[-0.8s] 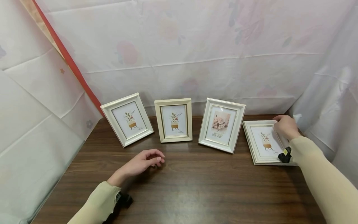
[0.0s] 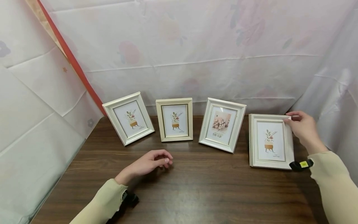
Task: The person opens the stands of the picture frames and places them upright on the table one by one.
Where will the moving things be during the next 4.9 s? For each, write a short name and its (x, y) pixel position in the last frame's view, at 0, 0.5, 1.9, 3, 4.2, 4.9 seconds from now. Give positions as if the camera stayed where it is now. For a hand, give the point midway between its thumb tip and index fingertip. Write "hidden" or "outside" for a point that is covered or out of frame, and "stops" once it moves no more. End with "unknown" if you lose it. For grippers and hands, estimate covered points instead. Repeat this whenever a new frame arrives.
white picture frame with plant print: (271, 141) (272, 142) (248, 156) (236, 162) (237, 163) (247, 164)
left hand: (165, 161) (174, 161) (165, 150) (202, 173) (211, 183) (203, 178)
right hand: (281, 117) (287, 117) (261, 121) (244, 121) (243, 121) (246, 121)

